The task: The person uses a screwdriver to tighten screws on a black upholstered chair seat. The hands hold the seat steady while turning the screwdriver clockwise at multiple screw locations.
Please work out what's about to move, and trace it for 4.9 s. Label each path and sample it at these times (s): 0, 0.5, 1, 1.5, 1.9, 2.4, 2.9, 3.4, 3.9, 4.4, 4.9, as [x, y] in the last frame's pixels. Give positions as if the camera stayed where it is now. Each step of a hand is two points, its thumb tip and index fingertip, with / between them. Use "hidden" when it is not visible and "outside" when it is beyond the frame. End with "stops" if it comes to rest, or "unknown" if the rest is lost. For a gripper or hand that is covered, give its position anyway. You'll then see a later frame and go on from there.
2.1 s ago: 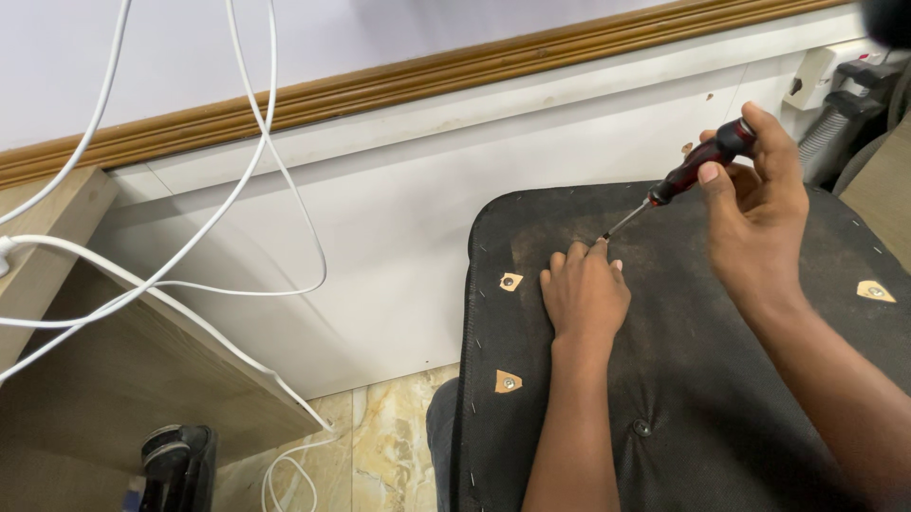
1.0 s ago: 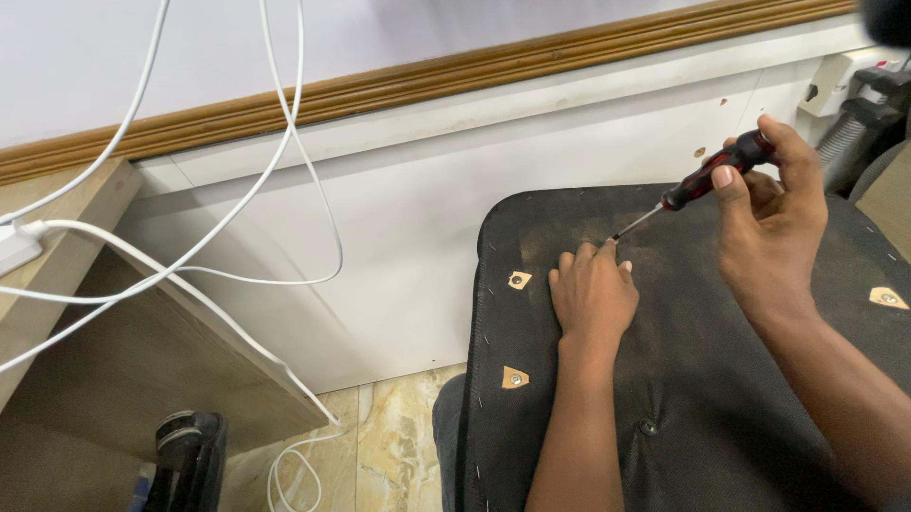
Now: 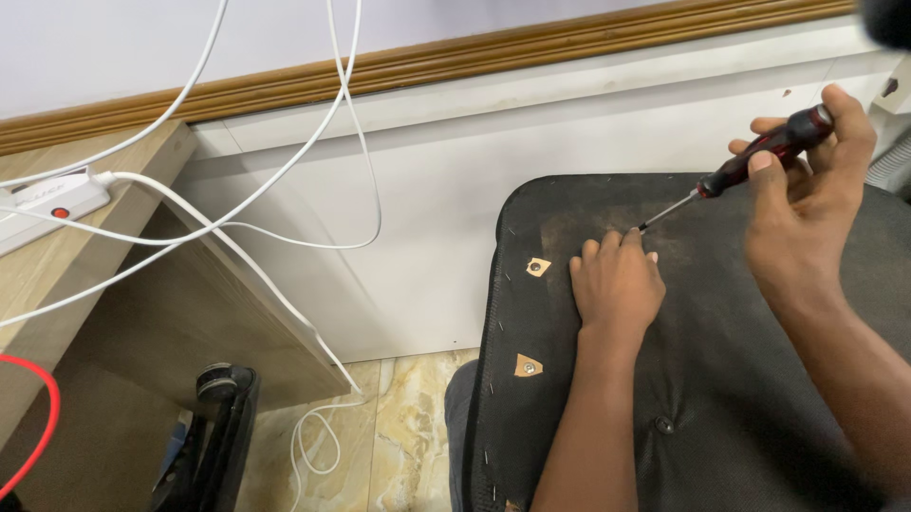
red and black screwdriver: [735, 171] [738, 173] [736, 169] [741, 171] [738, 169] [739, 169] [743, 171] [738, 179] [737, 179] [734, 177] [714, 148]
right hand: [760, 157]/[825, 103] [763, 154]/[825, 103] [766, 154]/[826, 98] [765, 154]/[828, 103] [777, 158]/[828, 101] [773, 157]/[829, 107] [780, 155]/[832, 118] [765, 167]/[831, 131] [768, 171]/[828, 125] [746, 169]/[819, 126] [744, 126]/[787, 66]

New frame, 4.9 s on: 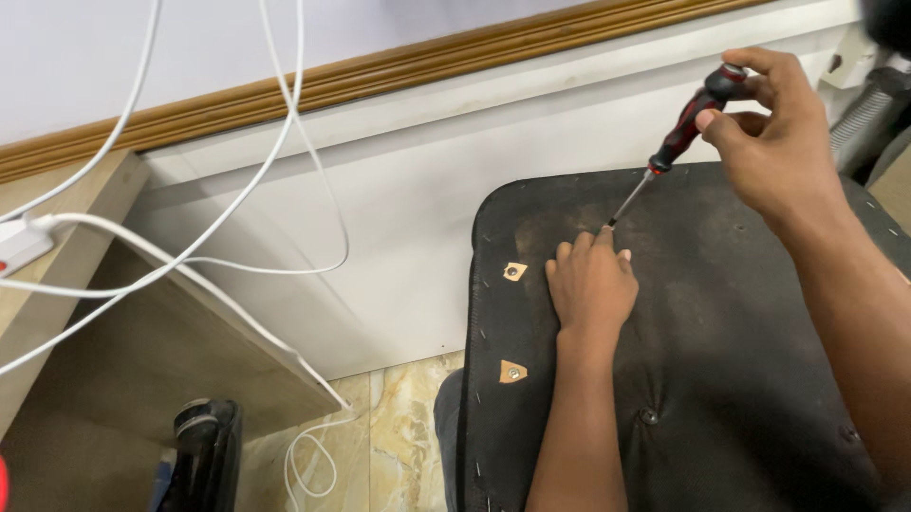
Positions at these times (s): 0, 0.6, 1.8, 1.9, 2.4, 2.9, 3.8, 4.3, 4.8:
red and black screwdriver: [678, 141] [685, 155] [673, 161] [674, 158] [677, 163] [684, 161] stops
right hand: [704, 118]/[741, 56] [714, 137]/[746, 77] [691, 148]/[724, 88] [698, 152]/[732, 90] [697, 151]/[731, 95] [697, 147]/[755, 85] [699, 153]/[747, 88] [722, 150]/[763, 87] [711, 151]/[746, 88]

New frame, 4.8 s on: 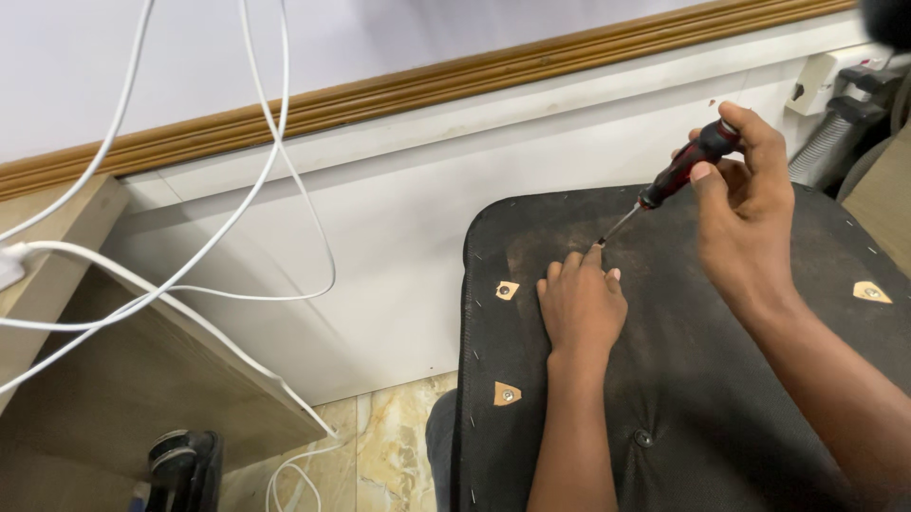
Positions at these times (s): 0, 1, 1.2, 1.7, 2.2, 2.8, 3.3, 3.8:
right hand: [692, 170]/[724, 111] [677, 165]/[713, 113] [684, 163]/[733, 104] [701, 171]/[745, 117] [703, 169]/[749, 112] [702, 170]/[747, 115] [694, 165]/[740, 119] [694, 164]/[744, 110]

